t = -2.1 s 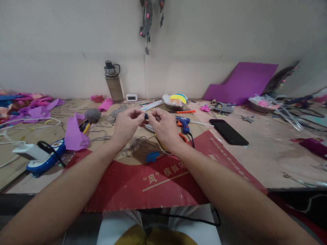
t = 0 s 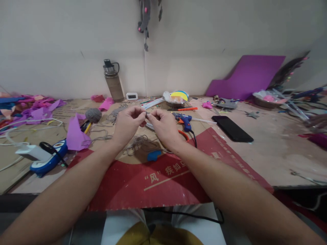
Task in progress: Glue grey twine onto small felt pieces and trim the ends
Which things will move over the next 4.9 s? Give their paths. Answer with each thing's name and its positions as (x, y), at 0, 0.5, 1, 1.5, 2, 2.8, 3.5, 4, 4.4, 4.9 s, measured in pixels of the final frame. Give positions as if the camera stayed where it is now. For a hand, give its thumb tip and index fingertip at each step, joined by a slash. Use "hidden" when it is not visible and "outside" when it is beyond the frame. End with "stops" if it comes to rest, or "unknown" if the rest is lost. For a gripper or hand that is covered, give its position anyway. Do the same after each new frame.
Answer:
small teal felt piece: (146, 114) (146, 113) (146, 113) (149, 114) (148, 116) (146, 113) (147, 112) (144, 110) (142, 109) (137, 106)
left hand: (147, 113)/(147, 114) (146, 111)/(147, 114) (147, 112)/(146, 115) (148, 111)/(149, 113) (148, 113)/(148, 116) (146, 112)/(145, 112) (146, 112)/(146, 113) (143, 109)/(144, 111) (140, 108)/(141, 109) (135, 105)/(135, 106)
right hand: (148, 114)/(150, 121) (148, 115)/(149, 122) (149, 113)/(152, 114) (151, 113)/(154, 116) (150, 116)/(152, 119) (150, 117)/(151, 119) (150, 116)/(150, 122) (146, 121)/(145, 129) (142, 130)/(145, 138) (180, 123)/(183, 124)

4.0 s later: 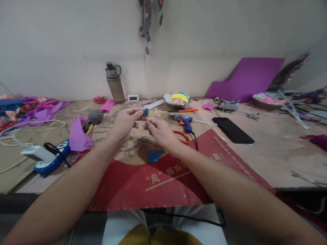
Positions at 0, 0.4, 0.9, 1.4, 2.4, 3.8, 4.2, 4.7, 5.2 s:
small teal felt piece: (146, 112) (144, 111) (139, 107) (136, 107) (138, 108) stops
blue hot glue gun: (185, 121) (185, 121) (182, 119) (180, 95) (160, 107) (161, 108) (162, 108) stops
left hand: (145, 111)/(145, 113) (142, 109)/(143, 111) (136, 107)/(137, 108) (134, 107)/(133, 109) (135, 108)/(135, 110) stops
right hand: (148, 122)/(146, 130) (143, 132)/(147, 139) (181, 124)/(184, 125) (176, 112)/(181, 105) (160, 120)/(159, 110) (161, 121)/(159, 113) (161, 120)/(160, 108) stops

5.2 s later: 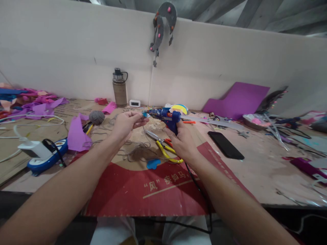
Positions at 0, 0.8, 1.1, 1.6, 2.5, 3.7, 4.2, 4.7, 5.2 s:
small teal felt piece: (145, 114) (144, 114) (143, 114) (144, 115) (148, 117) (151, 123) (150, 125) (150, 127) (149, 123)
blue hot glue gun: (170, 116) (169, 117) (172, 113) (176, 125) (184, 131) stops
left hand: (143, 114)/(142, 116) (143, 113)/(141, 115) (142, 113)/(140, 115) (142, 115)/(141, 117) (147, 117)/(145, 118) (151, 120)/(149, 123) (150, 123)/(150, 125) (149, 128)/(149, 127) (147, 123)/(147, 124)
right hand: (165, 128)/(164, 116) (165, 128)/(165, 117) (168, 125)/(169, 122) (176, 127)/(181, 127) (152, 119)/(153, 123) (155, 121)/(153, 123) (154, 124)/(154, 128) stops

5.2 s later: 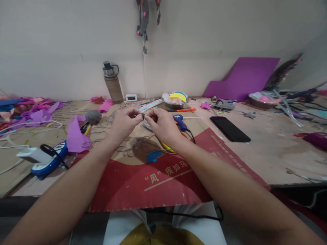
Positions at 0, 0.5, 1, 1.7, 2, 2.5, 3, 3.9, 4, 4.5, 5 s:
small teal felt piece: (143, 116) (144, 116) (147, 117) (143, 115) (143, 114) (145, 114) (137, 111) (68, 86) (69, 86) (131, 106) (130, 108)
blue hot glue gun: (179, 120) (179, 120) (179, 120) (179, 120) (179, 120) (179, 120) (179, 120) (179, 120) (179, 120) (174, 118) (175, 105)
loose grey twine: (138, 146) (138, 145) (138, 145) (138, 146) (138, 145) (139, 145) (135, 146) (123, 147) (125, 147) (135, 145) (134, 147)
left hand: (141, 116)/(142, 117) (144, 115)/(143, 116) (146, 115)/(148, 115) (142, 115)/(141, 115) (143, 113)/(142, 113) (145, 114)/(142, 114) (135, 109)/(133, 110) (71, 90)/(66, 88) (73, 90)/(69, 88) (129, 105)/(127, 106) (129, 108)/(127, 108)
right hand: (147, 117)/(148, 120) (147, 115)/(147, 116) (150, 116)/(151, 119) (147, 117)/(148, 121) (147, 115)/(150, 122) (149, 115)/(152, 121) (144, 119)/(145, 124) (132, 133)/(131, 139) (133, 130)/(133, 140) (176, 119)/(178, 122) (175, 114)/(173, 110)

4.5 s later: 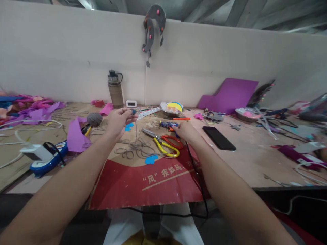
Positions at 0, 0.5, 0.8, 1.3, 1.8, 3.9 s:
blue hot glue gun: (171, 125) (173, 113) (164, 109) (157, 115) (157, 116) hidden
left hand: (132, 111)/(131, 111) (131, 113)/(130, 113) (133, 114)/(132, 115) (134, 115)/(134, 116) stops
right hand: (173, 126)/(174, 129) (172, 122)/(171, 118) (161, 123)/(161, 116) (158, 128)/(156, 117) (157, 128)/(156, 118) unknown

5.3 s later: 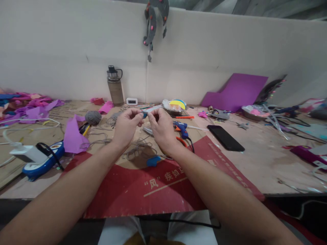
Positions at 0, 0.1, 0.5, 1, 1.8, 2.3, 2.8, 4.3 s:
small teal felt piece: (145, 114) (145, 114) (146, 115) (149, 118) (148, 122) (148, 123) (149, 124) (137, 109)
blue hot glue gun: (181, 127) (181, 127) (181, 127) (181, 127) (181, 127) (181, 127) (181, 127) (180, 112)
left hand: (144, 114)/(142, 115) (144, 114)/(142, 115) (146, 115)/(144, 115) (147, 120)/(150, 116) (147, 121)/(147, 123) (147, 121)/(147, 123) (149, 123)/(149, 125) (137, 106)/(138, 110)
right hand: (150, 113)/(150, 117) (150, 113)/(151, 117) (150, 113)/(151, 112) (154, 116)/(154, 120) (151, 117)/(152, 121) (151, 120)/(150, 122) (151, 119)/(152, 122) (176, 120)/(174, 116)

